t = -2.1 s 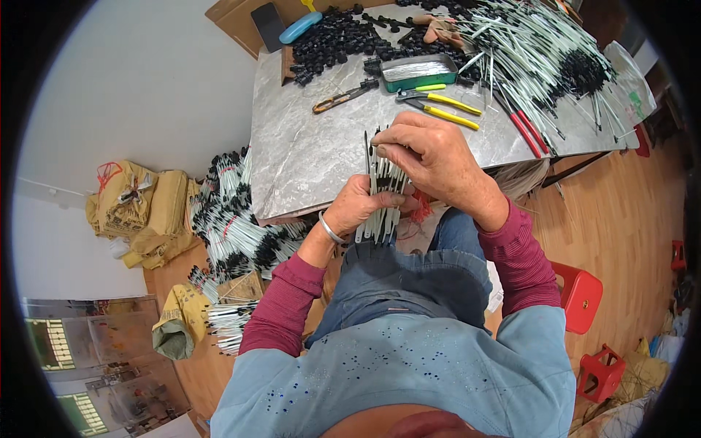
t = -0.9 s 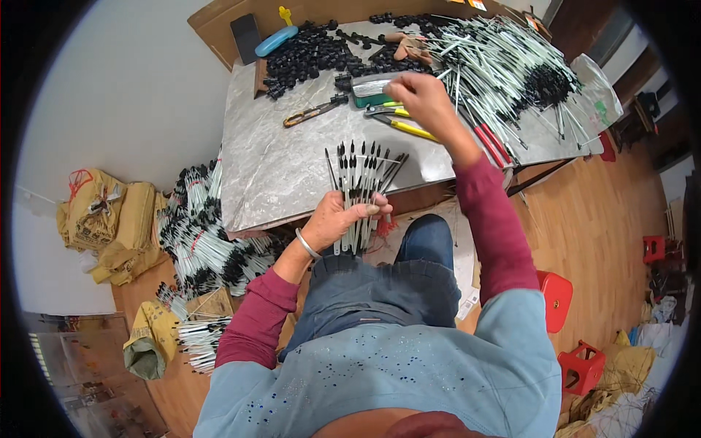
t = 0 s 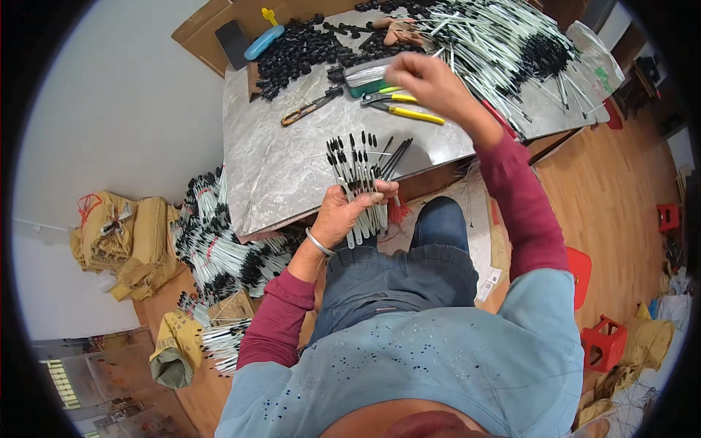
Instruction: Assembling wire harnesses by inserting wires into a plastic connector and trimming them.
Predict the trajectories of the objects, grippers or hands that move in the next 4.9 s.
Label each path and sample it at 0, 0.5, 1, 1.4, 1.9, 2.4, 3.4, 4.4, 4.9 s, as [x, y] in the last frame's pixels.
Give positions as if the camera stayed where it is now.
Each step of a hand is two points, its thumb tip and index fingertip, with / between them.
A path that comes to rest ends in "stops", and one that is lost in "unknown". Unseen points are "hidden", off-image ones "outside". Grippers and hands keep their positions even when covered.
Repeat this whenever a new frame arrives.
thin metal wire: [380, 98] [386, 140] [385, 138] [384, 139] [376, 137] [365, 135] stops
left hand: [379, 196]/[386, 187] [375, 196]/[383, 187] [377, 196]/[384, 187] [379, 196]/[385, 187] [379, 198]/[386, 188] [374, 200]/[381, 190] [376, 204]/[383, 197] stops
right hand: [388, 80]/[391, 79] [410, 150]/[401, 141] [406, 148]/[397, 139] [403, 146]/[395, 138] [401, 146]/[394, 137] [390, 141]/[381, 133] [388, 140]/[388, 135] stops

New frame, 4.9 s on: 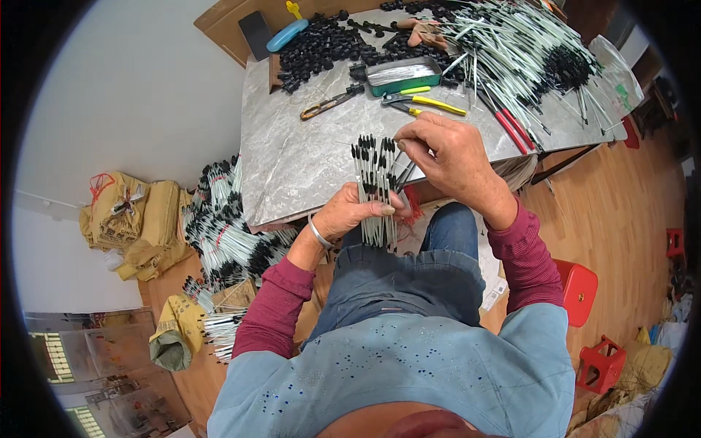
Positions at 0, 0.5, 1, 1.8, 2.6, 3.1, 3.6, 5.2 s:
right hand: [405, 143]/[405, 139] [405, 140]/[403, 135] [405, 141]/[401, 136] [403, 141]/[403, 136] [402, 138]/[401, 133] [407, 142]/[398, 135] [407, 147]/[401, 140] [412, 98]/[406, 104]

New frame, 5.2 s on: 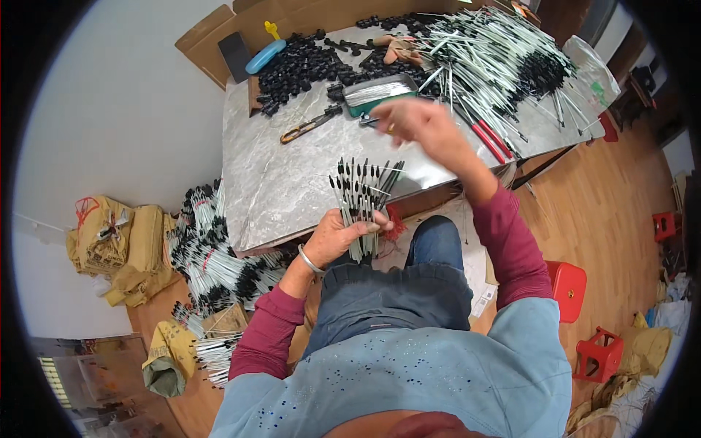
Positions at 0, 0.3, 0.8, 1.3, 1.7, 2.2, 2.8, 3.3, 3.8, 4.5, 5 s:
thin tool with yellow-green handle: hidden hidden [396, 108] [410, 155] [416, 154] [406, 157] [382, 158] hidden hidden hidden hidden
thin metal wire: [376, 166] [376, 172] [374, 172] [376, 173] [377, 174] [376, 173] hidden hidden [390, 168] [384, 162] [363, 157]
left hand: [372, 226]/[381, 219] [370, 227]/[380, 221] [366, 221]/[380, 222] [375, 225]/[386, 219] [376, 225]/[387, 219] [377, 227]/[386, 222] [384, 231]/[392, 226] [383, 228]/[391, 225] [386, 227]/[394, 224] [385, 224]/[391, 221] [373, 219]/[379, 213]
right hand: [389, 119]/[384, 124] [388, 110]/[389, 110] [396, 115]/[390, 110] [382, 162]/[379, 157] [388, 159]/[383, 155] [385, 163]/[385, 156] [376, 156]/[379, 151] [360, 160]/[356, 155] [348, 149]/[358, 148] [347, 144]/[353, 142] [361, 144]/[369, 153]

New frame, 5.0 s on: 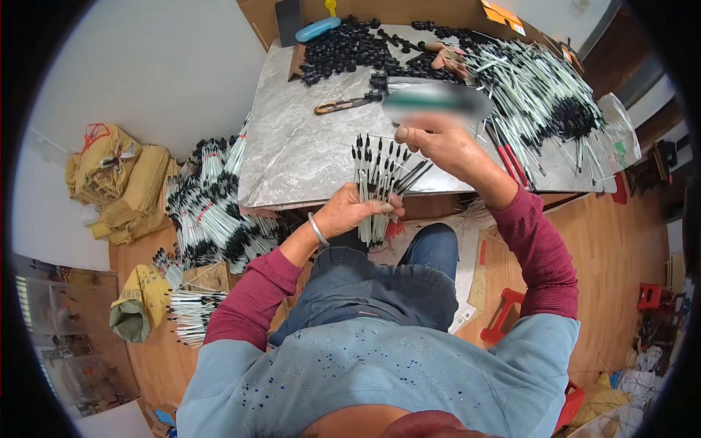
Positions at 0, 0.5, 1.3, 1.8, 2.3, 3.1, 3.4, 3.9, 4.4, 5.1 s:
thin metal wire: [394, 146] [396, 151] [396, 152] [398, 149] [396, 148] [383, 146] [382, 142] [381, 144] [380, 140] [376, 138]
right hand: [398, 132]/[402, 144] [431, 123]/[433, 119] [415, 160]/[417, 153] [422, 157]/[418, 150] [419, 153]/[415, 150] [394, 151]/[386, 140] [390, 149]/[386, 138] [388, 152]/[387, 142] [387, 148]/[387, 139] [386, 146]/[384, 138]

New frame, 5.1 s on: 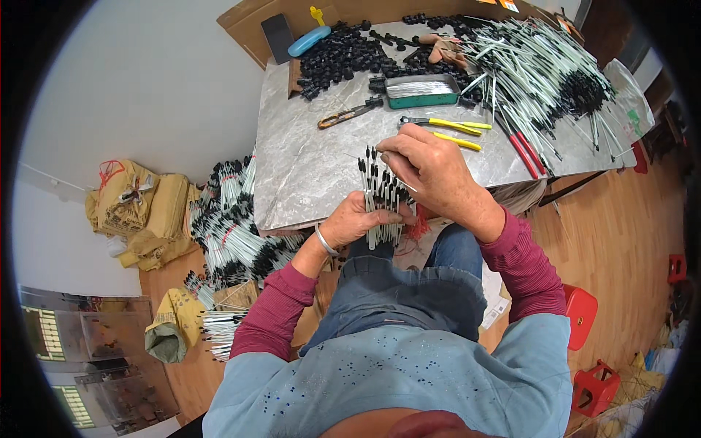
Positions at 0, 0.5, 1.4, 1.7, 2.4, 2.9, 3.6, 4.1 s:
bundle of white ribs with black tips: [385, 195] [385, 195] [386, 198] [376, 215] [367, 222] [402, 210] [409, 212] [411, 221]
thin metal wire: [377, 150] [375, 151] [396, 151] [378, 178] [377, 219] [435, 199] stops
right hand: [388, 157]/[385, 148] [386, 157]/[384, 148] [382, 172]/[369, 156] [351, 190]/[339, 164] [348, 174]/[343, 142] [375, 133]/[378, 130] [400, 155]/[396, 139] [370, 158]/[365, 146]

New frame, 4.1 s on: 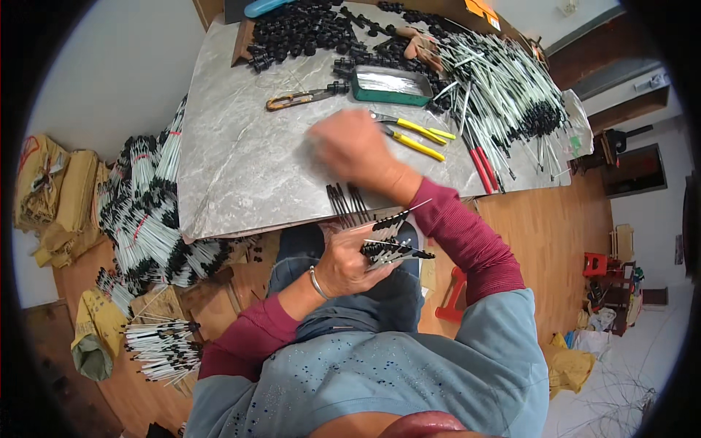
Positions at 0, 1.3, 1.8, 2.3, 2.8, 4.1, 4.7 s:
bundle of white ribs with black tips: [372, 232] [362, 253] [360, 254] [359, 255] [360, 256] [355, 251] [346, 244]
thin metal wire: [401, 214] [394, 244] [395, 247] [394, 247] [394, 252] [385, 247] [363, 237]
thin metal wire: hidden [366, 185] [352, 184] [342, 184] [347, 183] [335, 179] [335, 176]
left hand: [392, 260]/[394, 247] [366, 270]/[375, 256] [366, 271]/[373, 256] [361, 273]/[373, 258] [358, 272]/[370, 257] [353, 269]/[360, 255] [348, 264]/[355, 249]
right hand: [324, 153]/[320, 138] [379, 189]/[375, 187] [366, 186]/[358, 182] [356, 185]/[350, 180] [366, 185]/[354, 180] [365, 189]/[341, 178] [367, 178]/[343, 173]

